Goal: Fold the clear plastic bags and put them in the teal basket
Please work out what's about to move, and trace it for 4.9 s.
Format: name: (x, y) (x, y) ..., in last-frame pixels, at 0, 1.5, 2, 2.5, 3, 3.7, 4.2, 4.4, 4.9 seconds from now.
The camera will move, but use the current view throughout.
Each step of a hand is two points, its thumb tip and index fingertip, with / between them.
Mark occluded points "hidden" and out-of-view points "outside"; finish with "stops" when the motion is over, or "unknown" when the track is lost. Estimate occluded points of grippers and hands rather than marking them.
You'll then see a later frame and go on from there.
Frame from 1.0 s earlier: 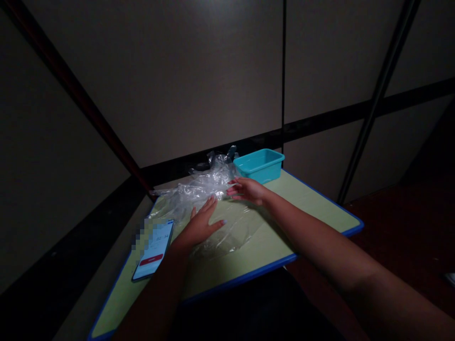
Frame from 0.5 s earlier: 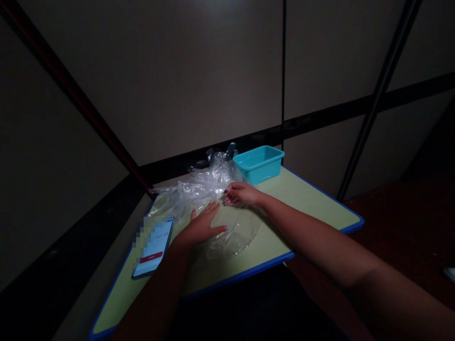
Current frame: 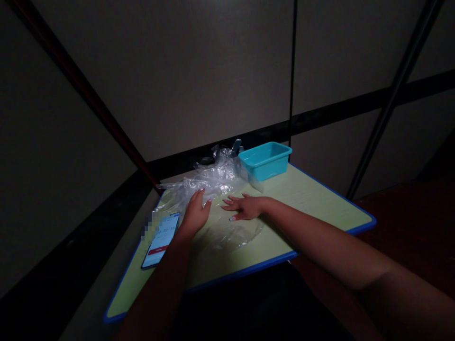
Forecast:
left hand: (209, 200)/(205, 190) (213, 214)/(217, 204) (201, 210)/(209, 203) (224, 206)/(225, 206) (225, 211)/(225, 220) (215, 198)/(218, 204) (228, 229)/(222, 200) (228, 223)/(222, 198) (227, 222)/(222, 203)

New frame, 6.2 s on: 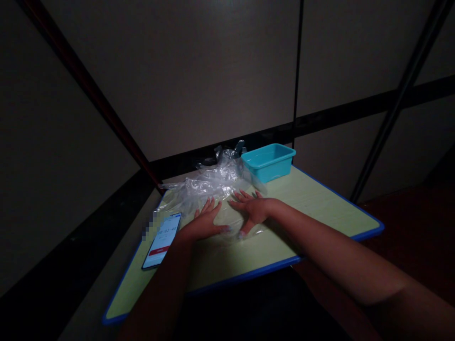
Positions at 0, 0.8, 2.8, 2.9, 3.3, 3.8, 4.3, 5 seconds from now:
clear plastic bag: (226, 219) (220, 225) (233, 221) (234, 220) (235, 227) (235, 229) (232, 232) (226, 236)
left hand: (229, 229)/(221, 202) (176, 186)/(190, 193) (223, 207)/(218, 192) (230, 214)/(223, 194) (234, 244)/(227, 206) (238, 242)/(233, 209) (233, 240)/(229, 206) (231, 219)/(222, 197)
right hand: (242, 239)/(229, 201) (238, 239)/(226, 204) (236, 184)/(237, 184) (241, 175)/(238, 181) (238, 190)/(241, 198) (232, 205)/(239, 213) (237, 198)/(242, 211) (233, 236)/(227, 205)

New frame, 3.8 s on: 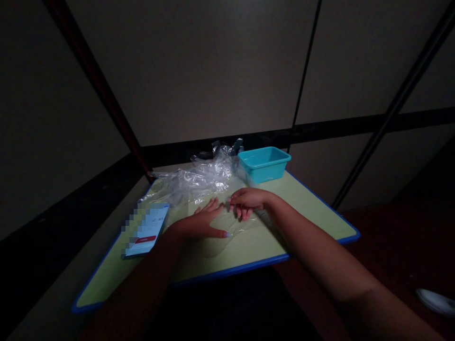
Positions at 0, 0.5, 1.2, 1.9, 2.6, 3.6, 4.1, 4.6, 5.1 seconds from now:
clear plastic bag: (224, 225) (221, 228) (215, 231) (213, 234) (216, 233) (213, 231) (214, 232) (214, 227) (217, 226)
left hand: (226, 238)/(224, 205) (222, 235)/(221, 202) (222, 215)/(214, 192) (220, 218)/(214, 195) (207, 191)/(214, 203) (187, 182)/(199, 190) (188, 182)/(201, 190) (206, 186)/(210, 198) (218, 214)/(216, 216)
right hand: (225, 201)/(231, 210) (229, 195)/(234, 208) (221, 231)/(219, 200) (228, 224)/(225, 193) (232, 185)/(229, 194) (246, 281)/(230, 283) (239, 265)/(217, 271) unknown

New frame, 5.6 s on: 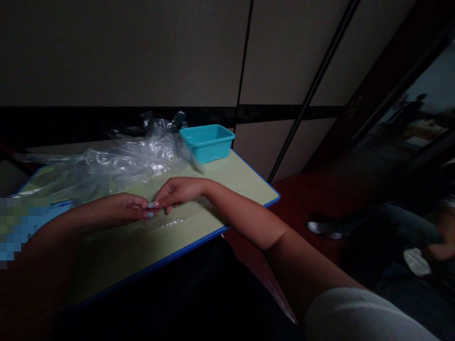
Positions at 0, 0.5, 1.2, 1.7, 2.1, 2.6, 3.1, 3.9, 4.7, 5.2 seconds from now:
clear plastic bag: (146, 214) (145, 215) (150, 218) (153, 220) (152, 223) (149, 224) (140, 222) (148, 211) (166, 203) (167, 204)
right hand: (150, 212)/(156, 215) (149, 194)/(157, 198) (158, 193)/(169, 195) (158, 195)/(169, 199) (149, 202)/(168, 211) (150, 214)/(160, 225) (149, 213)/(154, 224) (156, 174)/(160, 182) (167, 179)/(174, 186) (169, 179)/(175, 184)

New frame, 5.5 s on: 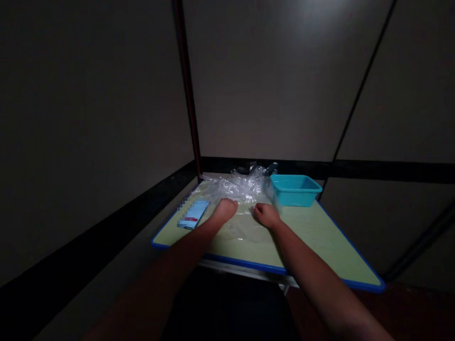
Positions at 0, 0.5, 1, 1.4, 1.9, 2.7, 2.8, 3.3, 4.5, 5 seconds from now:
left hand: (234, 206)/(235, 209) (224, 199)/(222, 200) (240, 208)/(237, 212) (237, 205)/(235, 207) (239, 208)/(239, 199) (239, 210)/(240, 212) (239, 211)/(240, 212) (240, 211)/(239, 214) (241, 215)/(240, 216) (237, 200)/(240, 210)
right hand: (254, 208)/(256, 213) (254, 206)/(255, 206) (253, 213)/(257, 211) (251, 212)/(256, 210) (252, 214)/(250, 212) (255, 216)/(255, 213) (255, 215)/(255, 213) (262, 218)/(262, 215) (268, 207)/(263, 204) (257, 198)/(256, 200)

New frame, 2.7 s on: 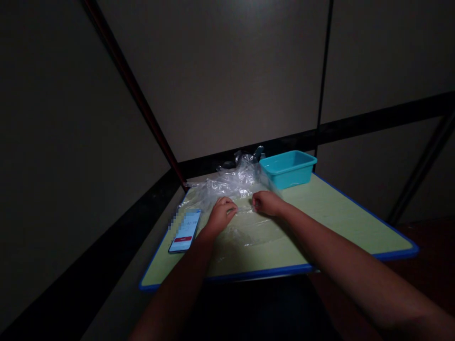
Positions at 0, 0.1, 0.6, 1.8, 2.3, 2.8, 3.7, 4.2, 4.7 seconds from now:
left hand: (236, 210)/(238, 211) (236, 210)/(238, 211) (237, 211)/(238, 215) (240, 215)/(239, 217) (230, 200)/(236, 209) (233, 201)/(241, 209) (196, 190)/(215, 187) (201, 190)/(201, 205) (198, 190)/(200, 207)
right hand: (255, 210)/(254, 206) (256, 210)/(255, 207) (264, 210)/(263, 207) (266, 196)/(261, 194) (252, 190)/(251, 193) (250, 201)/(252, 202) stops

